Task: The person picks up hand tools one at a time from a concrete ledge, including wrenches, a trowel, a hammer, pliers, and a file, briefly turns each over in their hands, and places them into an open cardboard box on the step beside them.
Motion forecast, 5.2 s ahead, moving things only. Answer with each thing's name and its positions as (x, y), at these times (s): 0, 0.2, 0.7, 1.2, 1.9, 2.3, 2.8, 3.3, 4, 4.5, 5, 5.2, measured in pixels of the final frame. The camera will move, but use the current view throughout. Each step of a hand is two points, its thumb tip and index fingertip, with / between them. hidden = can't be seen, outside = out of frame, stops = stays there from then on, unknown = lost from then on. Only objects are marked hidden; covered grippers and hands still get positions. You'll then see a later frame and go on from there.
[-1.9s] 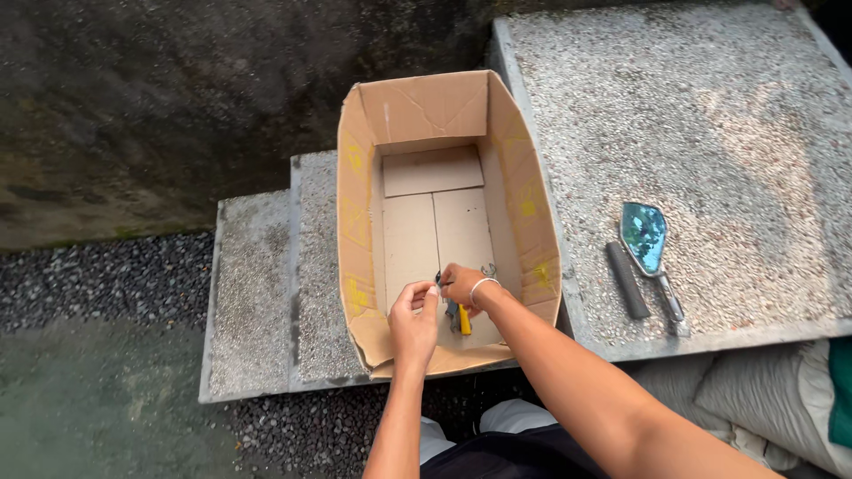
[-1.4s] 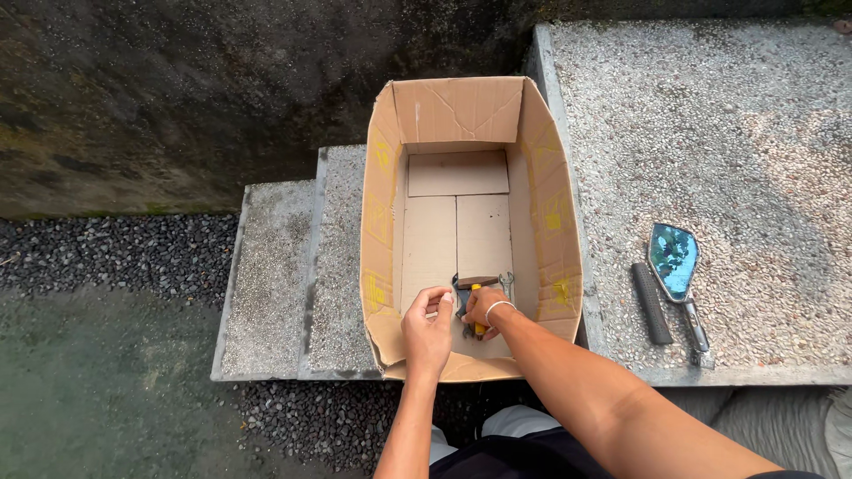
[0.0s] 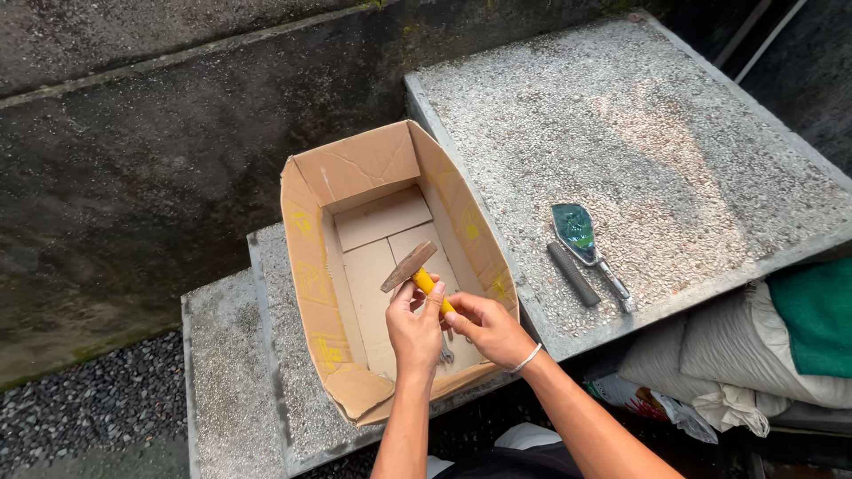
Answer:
yellow-handled hammer: (427, 285) (442, 280) (443, 290) (502, 278) (563, 279) (554, 278) stops
black bent metal bracket: (422, 327) (422, 327) (422, 327) (422, 327) (422, 327) (422, 327) (422, 327) (417, 323) (412, 318) (393, 289) (408, 268) (401, 284)
left hand: (439, 287)/(437, 284) (453, 281)/(446, 274) (439, 284)/(448, 274) (503, 277)/(519, 267) (526, 289)/(535, 279) (516, 286)/(525, 278) (508, 285)/(516, 277) (436, 292)/(439, 288) (381, 317)/(379, 311) (384, 299)/(387, 299) (414, 269)/(399, 265) (413, 270)/(412, 268)
right hand: (444, 317)/(435, 314) (455, 326)/(446, 325) (451, 331)/(453, 322) (512, 324)/(506, 317) (578, 303)/(576, 307) (572, 301)/(575, 301) (573, 299)/(584, 298) (503, 260)/(503, 247) (417, 351)/(410, 339) (401, 283)/(397, 280) (433, 293)/(428, 288) (434, 314)/(427, 308)

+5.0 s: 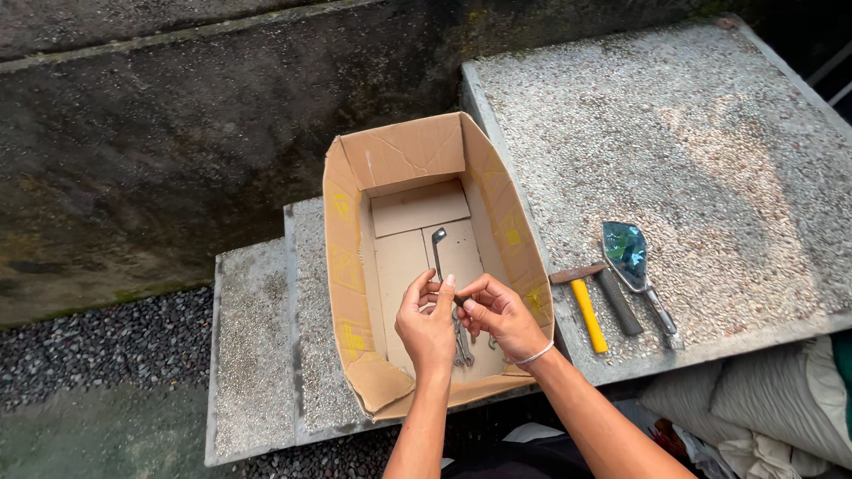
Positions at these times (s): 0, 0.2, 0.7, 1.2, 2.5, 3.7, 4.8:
black bent metal bracket: (441, 270) (432, 285) (450, 290) (496, 288) (685, 293) stops
slim dark wrench: hidden hidden hidden hidden hidden (449, 327) (443, 287)
left hand: (450, 280)/(435, 271) (449, 280)/(448, 276) (464, 290)/(474, 279) (502, 293)/(520, 286) (460, 304)/(466, 302) (427, 320)/(427, 318) (448, 287)/(443, 288)
right hand: (466, 305)/(461, 299) (464, 328)/(458, 320) (485, 321)/(463, 343) (523, 328)/(529, 314) (713, 283)/(727, 269) (452, 349)/(455, 343) (455, 318)/(461, 301)

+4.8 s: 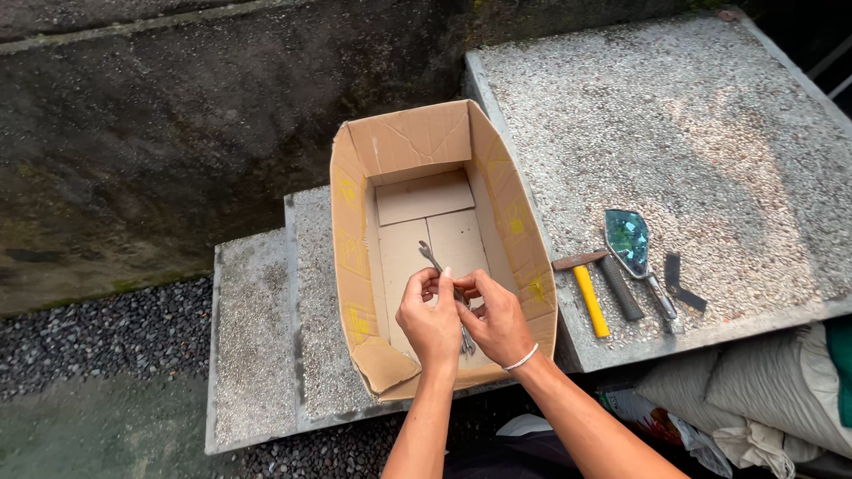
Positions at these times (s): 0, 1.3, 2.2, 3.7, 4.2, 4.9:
slim dark wrench: (441, 271) (501, 311) (499, 299) (635, 318) (619, 314) (619, 314)
left hand: (446, 271)/(441, 273) (527, 330)/(527, 314) (472, 302)/(475, 302) (523, 283)/(520, 279) (446, 312)/(443, 307) (435, 317)/(431, 310)
right hand: (453, 302)/(459, 286) (535, 304)/(505, 303) (539, 327)/(542, 304) (646, 324)/(656, 322) (472, 286)/(474, 283) (451, 313)/(462, 303)

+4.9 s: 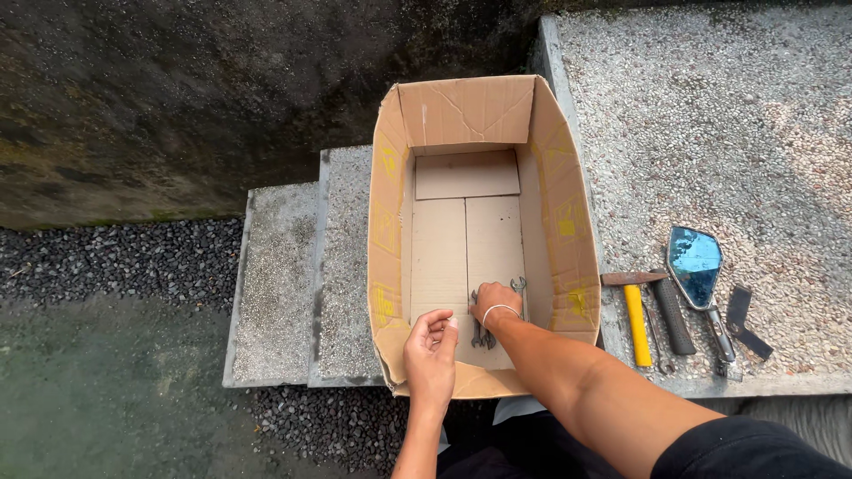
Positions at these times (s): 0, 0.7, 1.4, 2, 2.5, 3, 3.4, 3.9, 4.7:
rusty open-ended wrench: (478, 319) (472, 252) (513, 282) (537, 272) (518, 285) (589, 318) (645, 318) (778, 328) (772, 327)
left hand: (455, 322)/(452, 313) (463, 311)/(471, 315) (506, 265)/(511, 275) (529, 275)/(538, 264) (515, 258)/(528, 264) (610, 397)/(625, 366) (667, 345)/(656, 286) (738, 354)/(725, 335) (481, 290)/(475, 285)
right hand: (473, 309)/(487, 300) (478, 247)/(479, 249) (544, 328)/(526, 301) (563, 302)/(564, 294) (540, 337)/(544, 308) (611, 298)/(604, 281) (664, 340)/(670, 324) (811, 366)/(823, 357) (602, 266)/(600, 252)

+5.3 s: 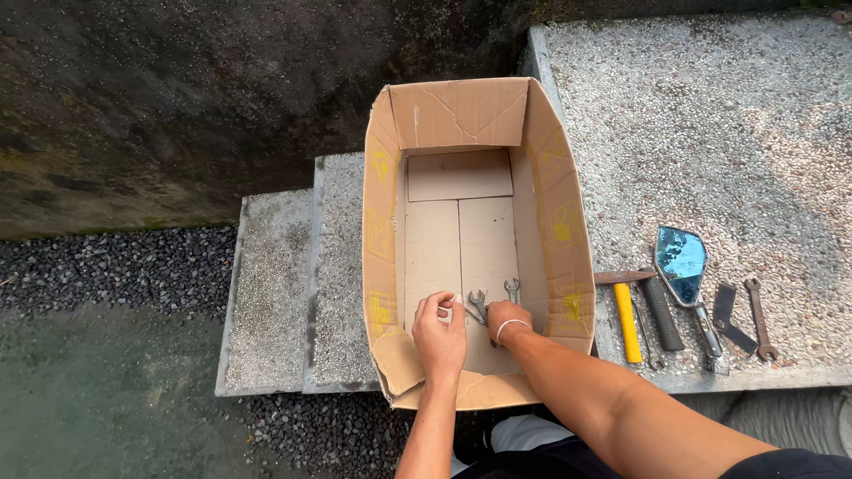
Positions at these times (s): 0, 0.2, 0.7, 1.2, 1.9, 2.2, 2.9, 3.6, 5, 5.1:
thin dark steel wrench: (478, 319) (478, 314) (477, 275) (518, 280) (511, 284) (512, 285) (556, 282) (656, 342) (645, 338) (645, 338)
left hand: (458, 299)/(453, 295) (460, 303)/(456, 299) (477, 286)/(468, 273) (528, 276)/(528, 262) (518, 275)/(524, 264) (518, 276)/(528, 271) (541, 296)/(550, 285) (673, 328)/(656, 303) (470, 302)/(465, 298) (469, 304)/(466, 298)
right hand: (499, 330)/(496, 322) (494, 327)/(495, 321) (485, 300)/(482, 294) (533, 319)/(517, 314) (532, 326)/(518, 311) (527, 327)/(521, 322) (604, 307)/(610, 294) (706, 382)/(712, 374) (492, 342)/(505, 332) (491, 345)/(504, 334)

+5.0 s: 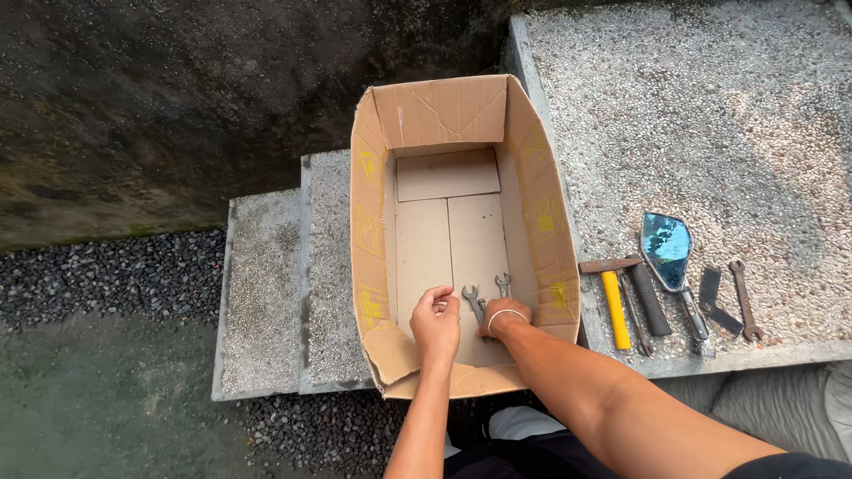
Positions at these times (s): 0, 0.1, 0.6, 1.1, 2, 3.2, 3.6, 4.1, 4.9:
gray steel open-ended wrench: (475, 306) (475, 307) (467, 297) (460, 275) (531, 289) (686, 338) (706, 334) (692, 320) (666, 293)
left hand: (454, 295)/(450, 291) (454, 297)/(451, 291) (455, 295)/(454, 292) (458, 273)/(455, 272) (533, 281)/(527, 275) (650, 330)/(650, 314) (682, 305)/(674, 288) (653, 292)/(638, 268) (502, 275)/(499, 265)
right hand: (480, 333)/(494, 322) (480, 336)/(493, 324) (459, 306)/(469, 322) (468, 309)/(474, 300) (525, 315)/(532, 314) (727, 355)/(733, 351) (740, 376)/(732, 379) (698, 361)/(708, 373) (622, 306)/(626, 296)

